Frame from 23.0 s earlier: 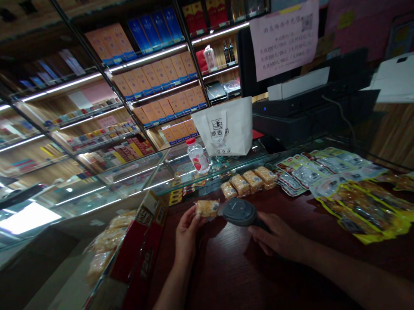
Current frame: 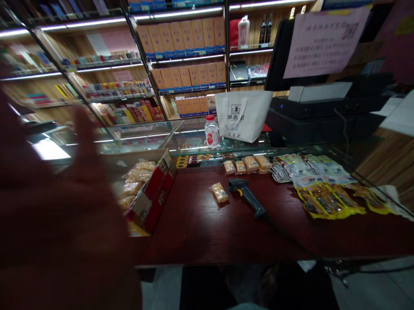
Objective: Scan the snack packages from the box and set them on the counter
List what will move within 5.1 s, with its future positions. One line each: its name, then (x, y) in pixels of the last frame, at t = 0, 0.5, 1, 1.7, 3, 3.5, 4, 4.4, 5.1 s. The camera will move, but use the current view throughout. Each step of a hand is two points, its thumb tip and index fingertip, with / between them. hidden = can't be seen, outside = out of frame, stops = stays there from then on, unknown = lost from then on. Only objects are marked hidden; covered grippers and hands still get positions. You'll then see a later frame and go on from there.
dark gray barcode scanner: (246, 195) (244, 193) (250, 185) (251, 182) (248, 186) (248, 185) (249, 185) (255, 175) (253, 176)
clear-wrapped golden snack cake: (219, 193) (220, 194) (219, 180) (215, 176) (216, 176) (132, 167) (114, 213) hidden hidden
clear-wrapped golden snack cake: (229, 167) (229, 167) (229, 167) (229, 167) (229, 167) (229, 167) (229, 167) (229, 167) (220, 179)

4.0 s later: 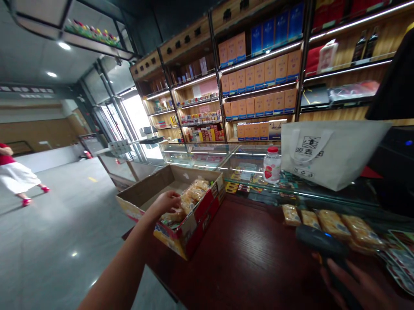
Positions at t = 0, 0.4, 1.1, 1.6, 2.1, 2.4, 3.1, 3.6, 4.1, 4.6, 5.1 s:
dark gray barcode scanner: (327, 251) (342, 242) (334, 242) (332, 245) (328, 251) (326, 252) (330, 247) (328, 249) (328, 249) (330, 247) (329, 245)
clear-wrapped golden snack cake: (291, 214) (291, 214) (277, 223) (284, 233) (287, 240) (287, 238) (267, 209) (268, 209) (268, 209) (234, 185) (191, 194)
left hand: (183, 199)/(180, 200) (247, 201)/(250, 198) (281, 230)/(270, 207) (270, 235)/(267, 232) (283, 243)/(270, 232) (280, 229)/(270, 230) (260, 210)/(252, 211) (260, 210)/(252, 211) (259, 210)/(252, 211) (222, 189)/(218, 184) (189, 188)/(183, 189)
right hand: (325, 258)/(318, 267) (341, 240)/(331, 245) (338, 241)/(329, 245) (327, 245)/(321, 247) (319, 251)/(312, 252) (316, 253)/(310, 252) (323, 253)/(327, 265) (322, 255)/(326, 266) (322, 255)/(328, 266) (323, 256)/(329, 274) (324, 254)/(327, 271)

